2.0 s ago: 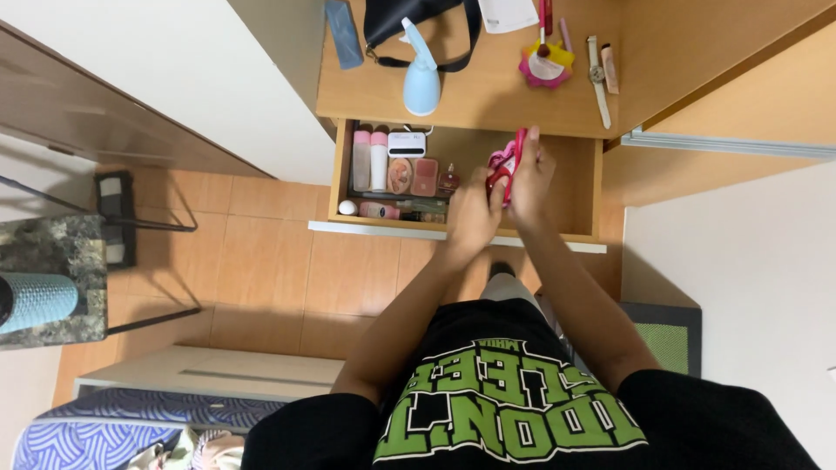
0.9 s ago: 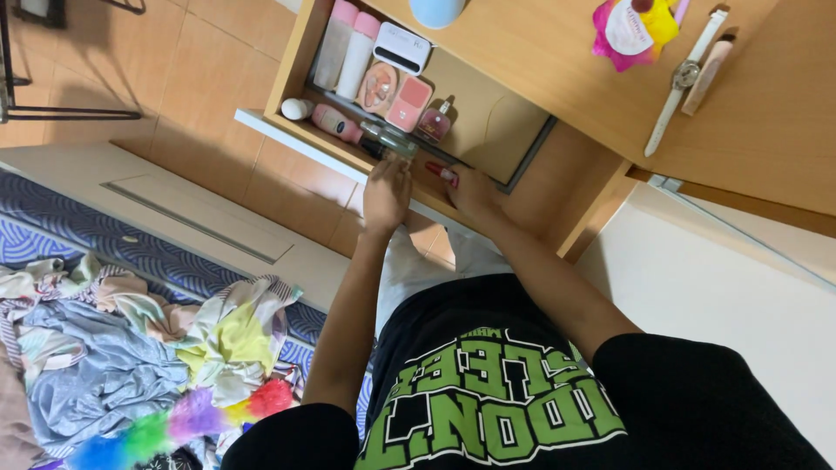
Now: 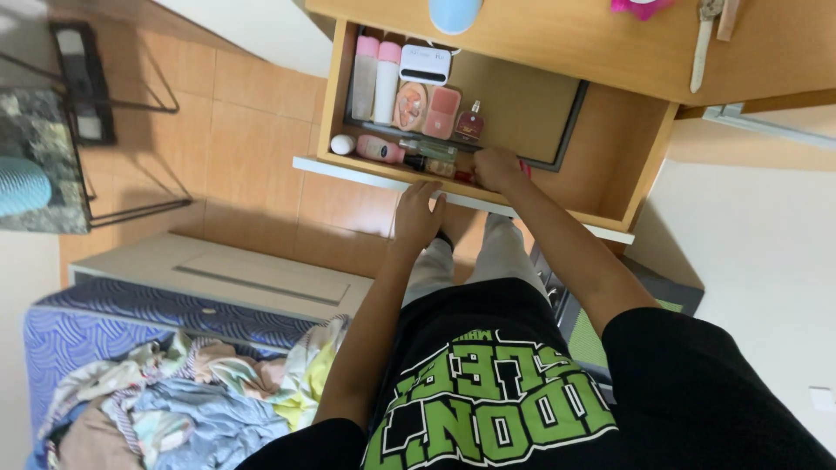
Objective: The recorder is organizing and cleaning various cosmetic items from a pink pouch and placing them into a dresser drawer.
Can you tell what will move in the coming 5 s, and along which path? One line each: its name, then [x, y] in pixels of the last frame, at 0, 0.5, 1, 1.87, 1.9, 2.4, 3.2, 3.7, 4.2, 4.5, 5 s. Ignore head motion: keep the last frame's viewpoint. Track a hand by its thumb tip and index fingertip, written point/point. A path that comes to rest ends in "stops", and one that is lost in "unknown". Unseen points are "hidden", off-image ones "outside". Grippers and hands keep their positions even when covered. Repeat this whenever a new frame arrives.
pink striped cloth: [524, 170] [592, 135] [714, 52] outside outside [627, 115] [698, 269] [674, 346] [658, 353] [645, 390] [588, 341]
short red lip tint with pink cap: [465, 176] [485, 183] hidden hidden hidden hidden hidden hidden hidden hidden hidden
long red cosmetic tube: outside outside outside outside [686, 5] hidden hidden [686, 258] [655, 268] [598, 283] [556, 242]
left hand: [443, 196]/[440, 183] [490, 140]/[489, 130] outside [714, 0]/outside [705, 14]/outside [619, 186]/[628, 158] [637, 319]/[666, 294] [764, 383]/[774, 361] [739, 389]/[738, 375] [661, 384]/[677, 366] [601, 369]/[609, 342]
right hand: [475, 177]/[481, 173] [627, 103]/[580, 95] [771, 23]/[715, 13] outside outside [654, 146]/[632, 118] [743, 278]/[706, 245] [747, 321]/[689, 288] [682, 335]/[652, 328] [665, 386]/[650, 334] [646, 310]/[618, 277]

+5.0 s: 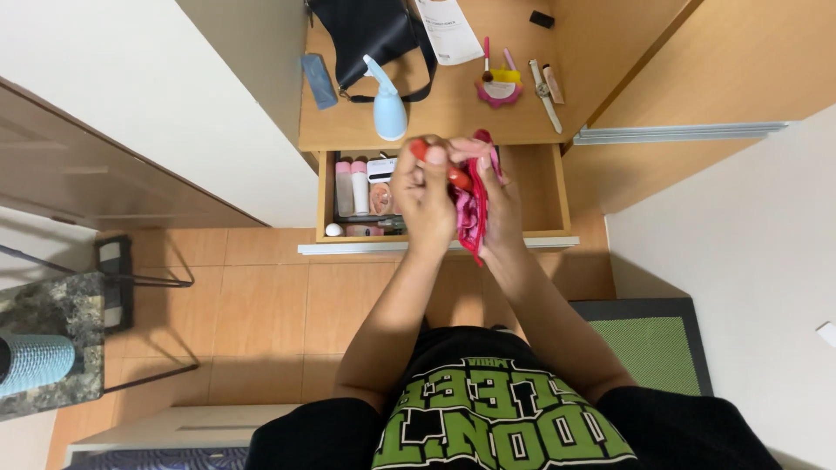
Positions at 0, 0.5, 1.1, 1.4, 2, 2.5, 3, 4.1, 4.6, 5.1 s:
pink striped cloth: [473, 209] [469, 199] [475, 147] [530, 131] [552, 199] [477, 210] [468, 118] [506, 199] [463, 210] [461, 217]
long red cosmetic tube: [440, 164] [428, 157] [490, 153] [522, 151] [528, 144] [422, 156] [441, 157] [461, 202] [445, 213] [445, 217]
left hand: [435, 150]/[449, 153] [432, 152]/[437, 154] [457, 164]/[471, 160] [524, 175]/[530, 169] [562, 144]/[561, 129] [389, 129]/[411, 132] [431, 164]/[434, 168] [443, 200]/[438, 195] [433, 201]/[426, 198] [439, 209]/[432, 208]
right hand: [488, 158]/[467, 149] [468, 162]/[458, 148] [482, 141]/[470, 124] [551, 106]/[522, 101] [548, 166]/[527, 162] [458, 200]/[446, 175] [467, 99]/[458, 85] [489, 197]/[493, 193] [467, 214]/[463, 205] [471, 219]/[464, 211]

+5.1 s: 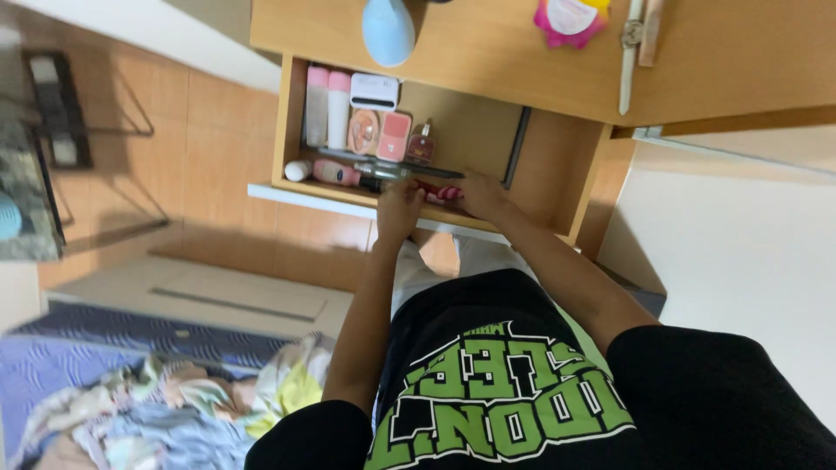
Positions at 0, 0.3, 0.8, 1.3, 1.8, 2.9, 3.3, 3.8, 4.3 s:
pink striped cloth: [448, 195] [469, 183] [527, 187] [548, 138] [565, 120] [519, 180] [504, 242] [570, 297] [619, 349]
slim light pink cosmetic tube: outside outside outside outside outside [477, 172] [458, 262] [544, 298] [591, 350]
left hand: [423, 193]/[414, 187] [454, 184]/[454, 177] [505, 137]/[522, 120] [571, 45]/[569, 21] outside [494, 181]/[496, 177] [478, 300]/[462, 296] [593, 365]/[583, 349] [590, 347]/[616, 344]
right hand: [459, 201]/[453, 187] [485, 175]/[457, 148] [578, 143]/[520, 133] [584, 108]/[551, 89] [595, 94]/[559, 85] [517, 184]/[534, 160] [495, 235]/[482, 218] [581, 286]/[564, 264] [650, 348]/[615, 325]

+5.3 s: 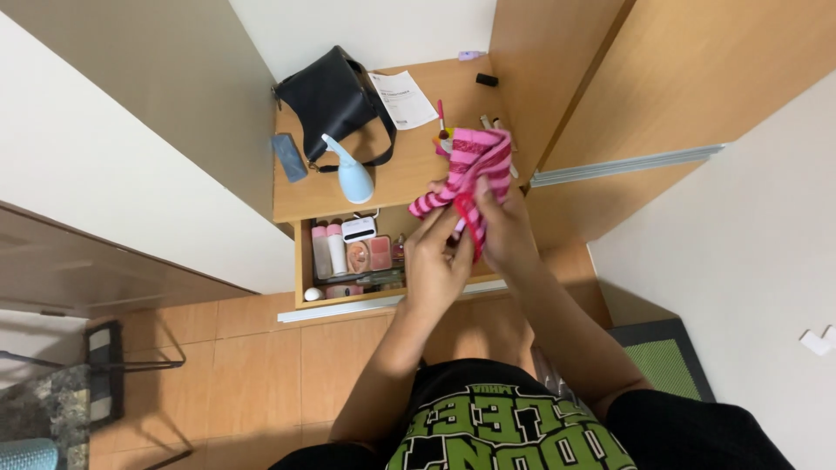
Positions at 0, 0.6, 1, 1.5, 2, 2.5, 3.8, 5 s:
pink striped cloth: [470, 176] [441, 194] [469, 171] [560, 218] [570, 208] [508, 181] [455, 178] [567, 239]
slim light pink cosmetic tube: [458, 228] [416, 187] [453, 208] [530, 209] [515, 214] [500, 219] [417, 206] [530, 231]
left hand: [465, 228]/[463, 199] [424, 190]/[410, 170] [460, 211]/[452, 195] [551, 212]/[544, 199] [558, 228]/[566, 213] [505, 224]/[513, 213] [417, 207]/[414, 211] [527, 226]/[524, 217]
right hand: [485, 177]/[465, 162] [441, 182]/[429, 167] [470, 162]/[463, 166] [559, 203]/[536, 191] [573, 211]/[550, 197] [519, 153]/[499, 164] [453, 159]/[442, 153] [560, 242]/[542, 226]

